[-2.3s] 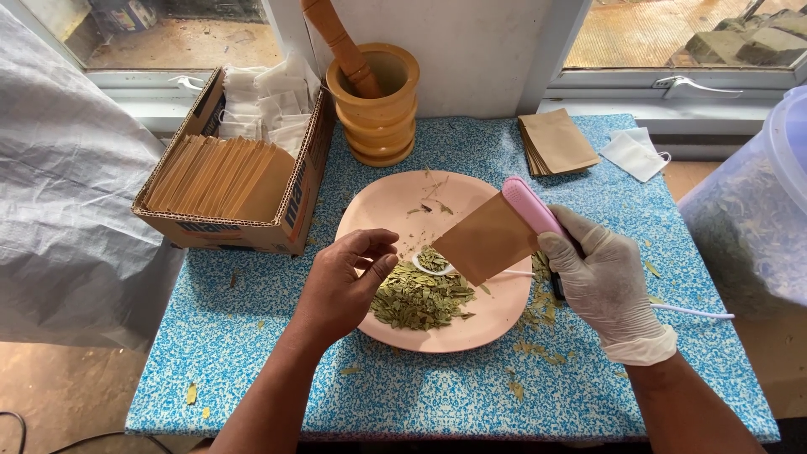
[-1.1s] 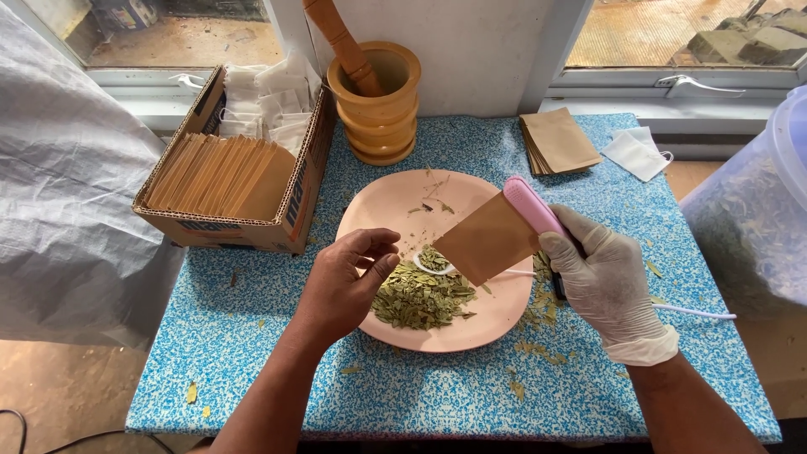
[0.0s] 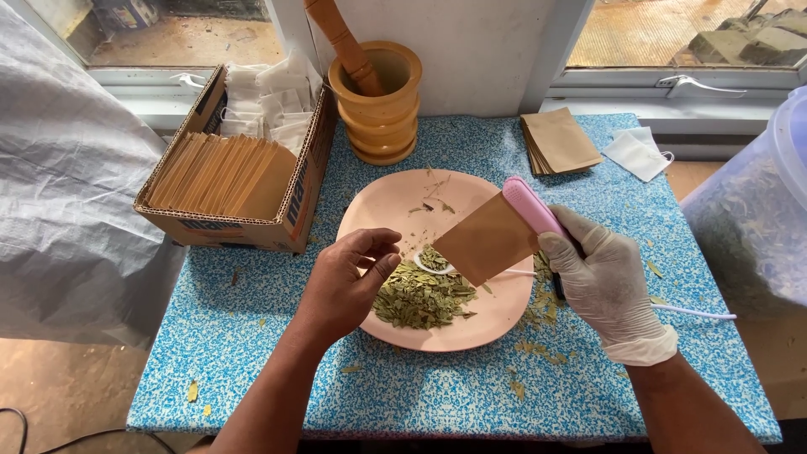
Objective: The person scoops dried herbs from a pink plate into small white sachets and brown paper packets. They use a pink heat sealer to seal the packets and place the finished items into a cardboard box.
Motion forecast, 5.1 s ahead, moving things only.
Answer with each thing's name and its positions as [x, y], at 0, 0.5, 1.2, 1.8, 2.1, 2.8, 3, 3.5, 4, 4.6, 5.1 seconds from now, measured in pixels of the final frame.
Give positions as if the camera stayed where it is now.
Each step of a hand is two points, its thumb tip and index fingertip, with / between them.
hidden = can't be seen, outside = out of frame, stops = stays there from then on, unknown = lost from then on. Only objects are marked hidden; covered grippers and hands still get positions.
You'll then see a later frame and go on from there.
pink heat sealer: [543, 219] [544, 219] [542, 221] [540, 221] [540, 222] [537, 223] [534, 225] [508, 246] [480, 275] [479, 274] [633, 207]
brown paper packet: [488, 238] [488, 238] [487, 239] [486, 239] [486, 241] [482, 243] [480, 245] [457, 266] [435, 305] [435, 306] [409, 269]
left hand: [396, 254]/[397, 237] [395, 253]/[398, 236] [395, 255]/[398, 237] [397, 255]/[398, 239] [398, 255]/[399, 239] [401, 257]/[400, 235] [409, 260]/[409, 235] [433, 270]/[433, 245] [439, 275]/[442, 267] [440, 273]/[444, 266] [394, 241]/[395, 230]
right hand: [539, 230]/[545, 207] [537, 233]/[544, 210] [537, 233]/[544, 210] [538, 228]/[543, 206] [538, 230]/[542, 206] [534, 232]/[539, 208] [527, 233]/[532, 208] [505, 257]/[513, 227] [476, 291]/[469, 257] [475, 292]/[468, 254] [622, 208]/[633, 205]

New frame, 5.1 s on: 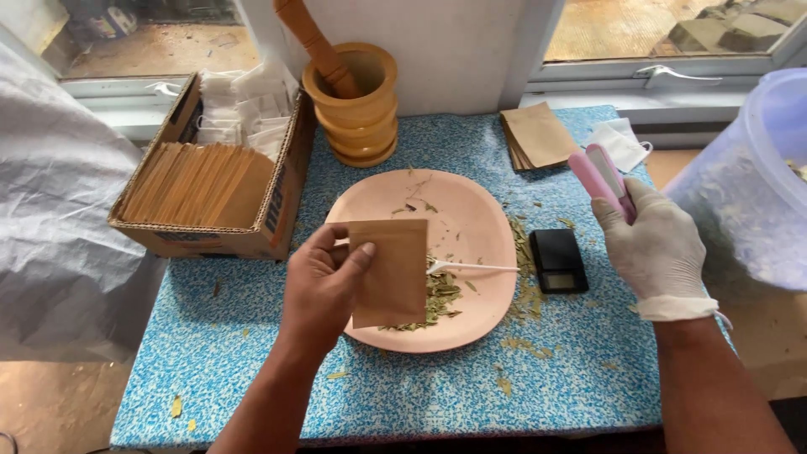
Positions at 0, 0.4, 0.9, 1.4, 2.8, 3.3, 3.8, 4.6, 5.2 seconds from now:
pink heat sealer: [614, 199] [614, 215] [624, 219] stops
brown paper packet: [388, 272] [397, 264] [412, 264] [411, 251] [185, 165] [192, 161] [231, 186] stops
left hand: [372, 245]/[374, 234] [371, 244]/[356, 207] [381, 252]/[367, 214] [384, 248]/[366, 213] [162, 162]/[157, 140] [192, 174]/[182, 151] [226, 184]/[225, 197] [221, 197]/[226, 199] [226, 214]/[217, 193]
right hand: [599, 201]/[611, 198] [603, 213]/[636, 211] [500, 228]/[502, 206] [441, 259]/[449, 230] [244, 131]/[208, 104] [224, 118]/[200, 108] [255, 150]/[241, 143] [258, 160]/[246, 141] [257, 157]/[240, 139]

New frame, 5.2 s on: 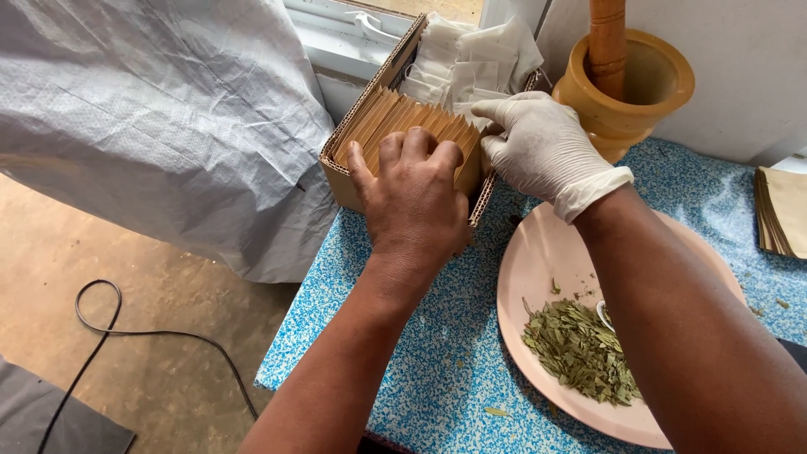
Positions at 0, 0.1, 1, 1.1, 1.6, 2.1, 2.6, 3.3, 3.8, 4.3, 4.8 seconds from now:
white herb sachet: hidden hidden hidden hidden [467, 102] [520, 66] [712, 307] [713, 387] [697, 360] [691, 367] [650, 328]
left hand: [450, 195]/[451, 169] [449, 198]/[454, 165] [428, 83]/[414, 75] [432, 86]/[417, 77] [431, 83]/[420, 79] [515, 85]/[497, 13] [667, 325]/[677, 297] [697, 394]/[700, 366] [669, 368]/[670, 332] [687, 372]/[684, 362] [658, 336]/[648, 316]
right hand: [488, 137]/[471, 109] [493, 122]/[481, 97] [490, 126]/[468, 105] [488, 126]/[466, 110] [474, 101]/[468, 97] [561, 30]/[553, 21] [728, 339]/[750, 238] [734, 406]/[767, 360] [702, 400]/[750, 331] [696, 400]/[740, 339] outside

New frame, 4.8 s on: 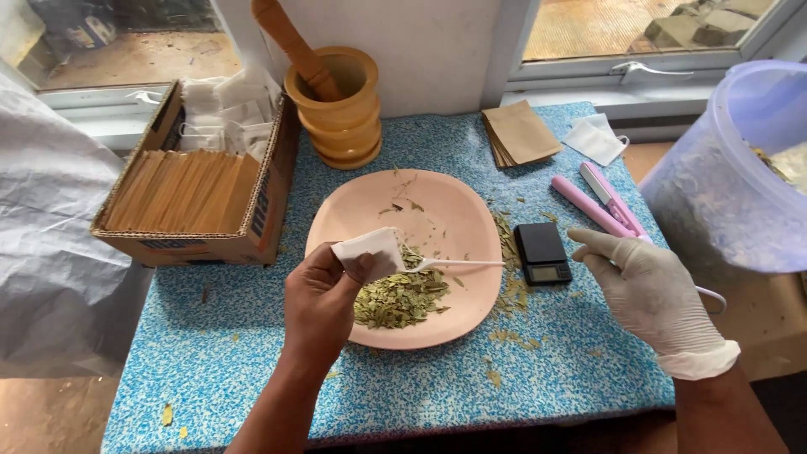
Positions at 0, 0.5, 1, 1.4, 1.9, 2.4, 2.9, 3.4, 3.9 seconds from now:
white herb sachet: [371, 255] [376, 259] [390, 265] [421, 281] [428, 288] [424, 289] [439, 307] [461, 306] [434, 293]
left hand: [370, 258]/[374, 247] [378, 262]/[380, 252] [390, 268]/[392, 255] [420, 285]/[423, 268] [425, 289]/[429, 269] [421, 287]/[426, 269] [445, 300]/[433, 267] [424, 320]/[455, 290] [417, 282]/[423, 273]
right hand: [580, 258]/[571, 231] [570, 269]/[558, 239] [558, 261]/[551, 236] [449, 293]/[444, 265] [467, 280]/[461, 253] [461, 282]/[457, 268] [444, 316]/[445, 299] [443, 307]/[498, 225] [463, 303]/[458, 268]

